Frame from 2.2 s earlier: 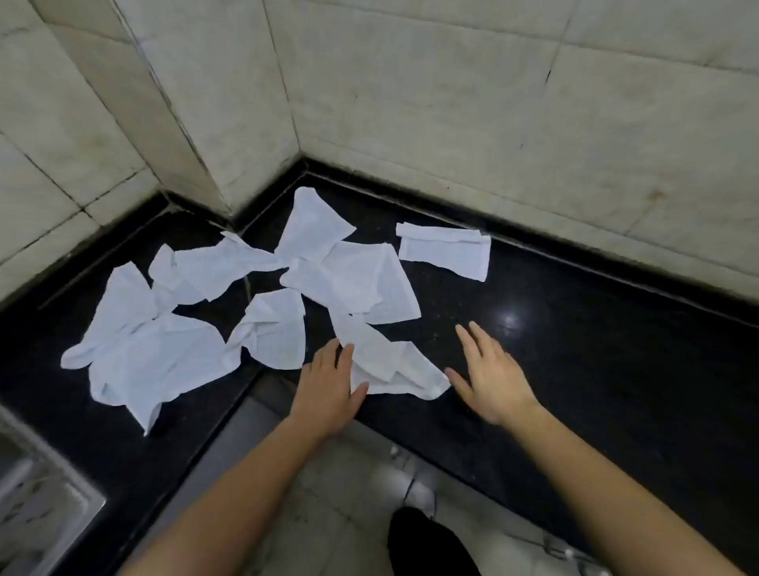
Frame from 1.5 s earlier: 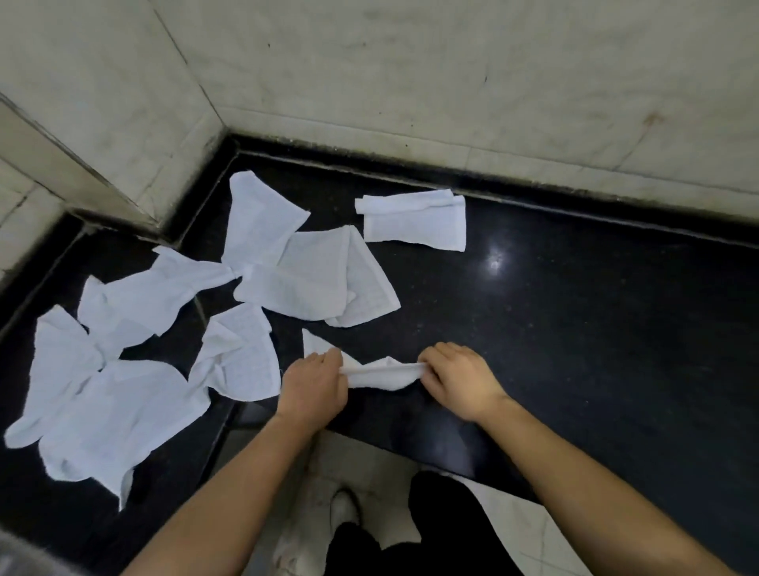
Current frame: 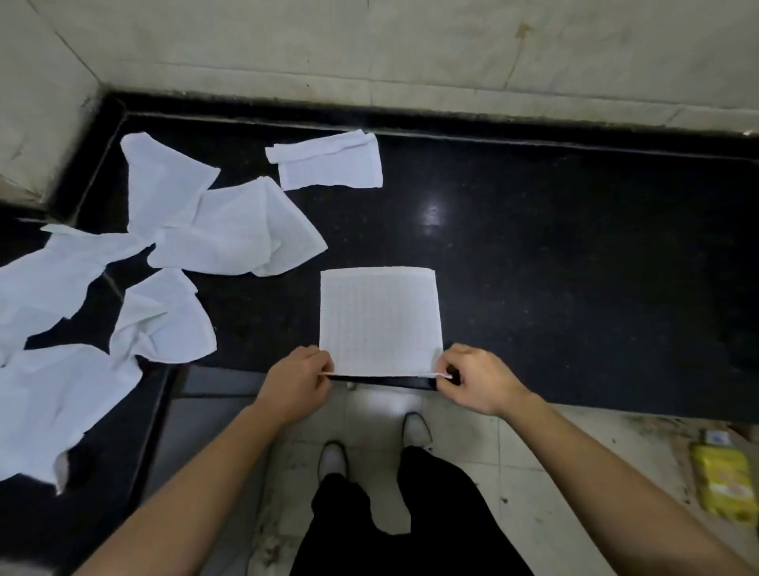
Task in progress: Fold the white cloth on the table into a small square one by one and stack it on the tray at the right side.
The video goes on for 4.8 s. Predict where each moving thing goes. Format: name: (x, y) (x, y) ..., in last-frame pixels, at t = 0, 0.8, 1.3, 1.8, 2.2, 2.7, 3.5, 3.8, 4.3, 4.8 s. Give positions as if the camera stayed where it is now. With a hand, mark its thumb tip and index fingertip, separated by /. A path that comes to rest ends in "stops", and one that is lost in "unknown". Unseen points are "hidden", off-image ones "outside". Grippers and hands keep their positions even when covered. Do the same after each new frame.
white cloth: (379, 323) (376, 305) (376, 301) (368, 299) (368, 302) (369, 311) (372, 314) (351, 317) (334, 316) (331, 326)
left hand: (321, 379)/(325, 375) (322, 289)/(321, 286) (319, 276)/(319, 275) (352, 305)/(347, 274) (352, 316)/(345, 276) (352, 334)/(335, 300) (348, 335)/(333, 300) (292, 310)/(293, 312) (265, 311)/(288, 320) (298, 323)/(296, 306)
right hand: (439, 380)/(439, 376) (426, 278)/(426, 274) (424, 272)/(423, 267) (370, 305)/(379, 273) (378, 312)/(386, 275) (399, 305)/(421, 274) (412, 303)/(418, 310) (398, 295)/(395, 290) (316, 341)/(317, 328) (358, 326)/(354, 305)

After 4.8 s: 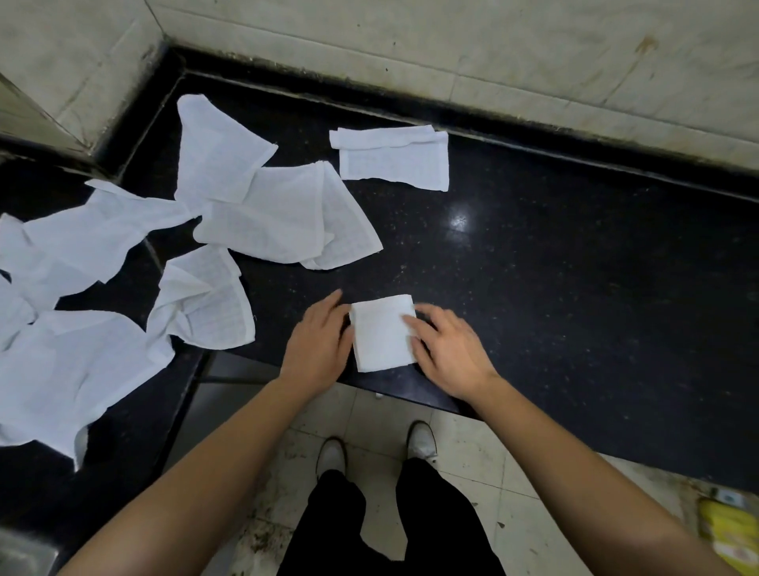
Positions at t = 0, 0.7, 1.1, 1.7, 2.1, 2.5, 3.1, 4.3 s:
white cloth: (383, 334) (381, 333) (389, 340) (402, 334) (424, 274) (377, 303) (581, 414) outside
left hand: (348, 325)/(346, 305) (369, 361)/(357, 311) (374, 349)/(353, 320) (381, 316)/(389, 270) (409, 252)/(416, 245) (364, 266)/(371, 257) (535, 382)/(561, 347) outside
right hand: (412, 339)/(409, 314) (397, 353)/(401, 302) (410, 348)/(422, 320) (417, 323)/(419, 319) (467, 248)/(463, 245) (409, 312)/(398, 292) (627, 449)/(623, 390) outside

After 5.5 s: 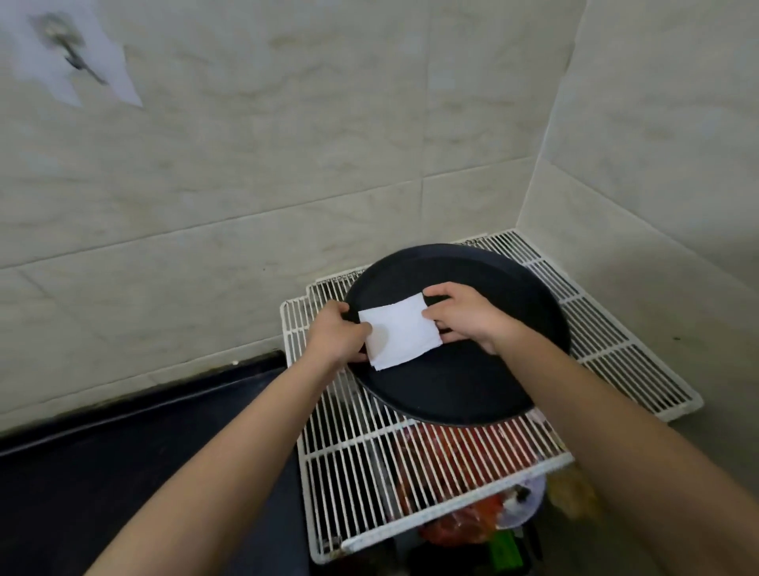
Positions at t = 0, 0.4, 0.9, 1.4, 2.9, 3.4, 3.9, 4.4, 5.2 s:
white cloth: (400, 331) (404, 334) (426, 327) hidden hidden hidden hidden hidden hidden
left hand: (364, 329)/(347, 308) (369, 337)/(353, 317) (274, 407)/(241, 363) outside outside outside outside outside outside
right hand: (427, 315)/(422, 294) (433, 323)/(426, 302) (346, 348)/(348, 302) outside outside outside outside outside outside

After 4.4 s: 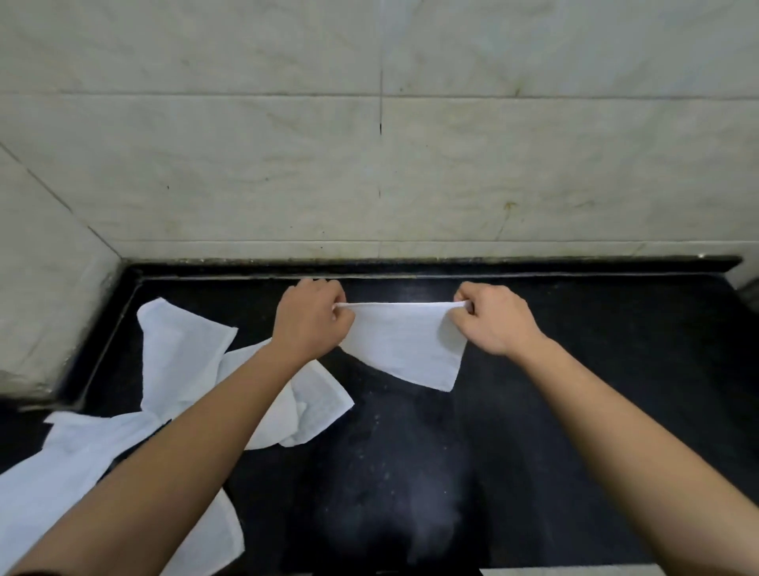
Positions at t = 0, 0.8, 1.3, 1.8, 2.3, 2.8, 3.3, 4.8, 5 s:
white cloth: (403, 340) (397, 401) (399, 437) (393, 410) (394, 406) (385, 407) (387, 410) (400, 391) (423, 330)
left hand: (342, 306)/(337, 309) (353, 467)/(351, 465) (352, 511)/(348, 509) (338, 395)/(334, 392) (338, 376)/(334, 373) (375, 411)/(363, 379) (376, 418)/(365, 382) (416, 356)/(416, 354) (413, 308)/(411, 303)
right hand: (459, 310)/(460, 310) (464, 441)/(459, 435) (470, 491)/(464, 485) (447, 399)/(447, 393) (446, 380)/(445, 374) (393, 412)/(403, 377) (403, 417)/(418, 380) (449, 381)/(447, 374) (456, 316)/(460, 317)

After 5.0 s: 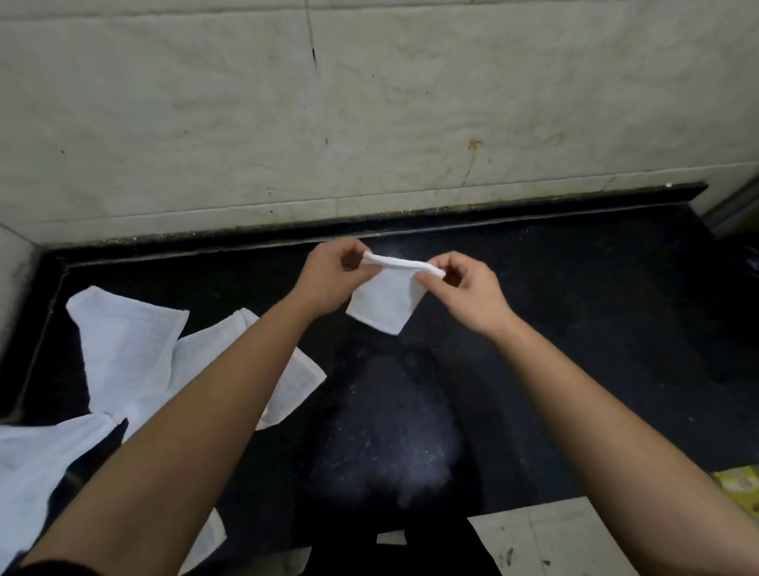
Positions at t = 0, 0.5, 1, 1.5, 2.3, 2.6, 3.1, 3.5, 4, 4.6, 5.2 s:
white cloth: (389, 292) (378, 382) (381, 396) (377, 377) (376, 373) (374, 374) (379, 388) (374, 405) (392, 382) (498, 378) outside
left hand: (375, 270)/(372, 265) (354, 439)/(359, 435) (360, 454)/(357, 448) (352, 370)/(346, 368) (367, 389)/(354, 347) (367, 391)/(353, 352) (360, 392)/(344, 364) (349, 400)/(330, 362) (367, 387)/(368, 380) (503, 349)/(493, 346) outside
right hand: (422, 274)/(426, 274) (426, 432)/(414, 425) (418, 448)/(417, 438) (399, 362)/(402, 361) (386, 388)/(392, 343) (387, 389)/(390, 340) (404, 391)/(417, 373) (401, 398)/(401, 382) (416, 384)/(416, 351) (556, 384)/(549, 369) outside

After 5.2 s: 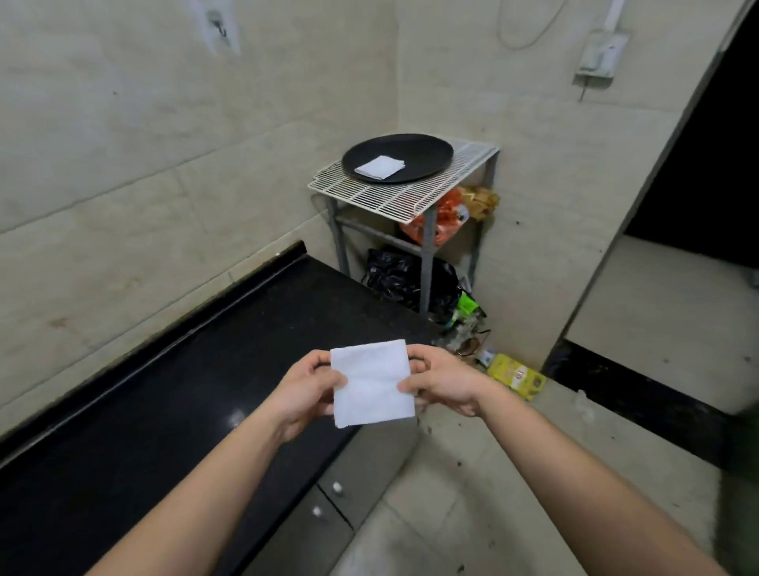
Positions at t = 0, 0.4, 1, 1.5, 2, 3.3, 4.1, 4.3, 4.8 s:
white cloth: (372, 382) (436, 316) (447, 190) (417, 161) (379, 163) (402, 134) hidden hidden hidden
left hand: (344, 383)/(346, 367) (414, 312)/(413, 297) (429, 183)/(425, 175) (402, 157)/(396, 153) (367, 165)/(354, 161) (364, 196)/(331, 193) outside outside outside
right hand: (403, 391)/(387, 365) (467, 319)/(454, 290) (468, 180)/(459, 162) (431, 146)/(421, 136) (395, 152)/(382, 147) (377, 163)/(357, 150) (236, 477)/(156, 448) (182, 553)/(90, 533) outside

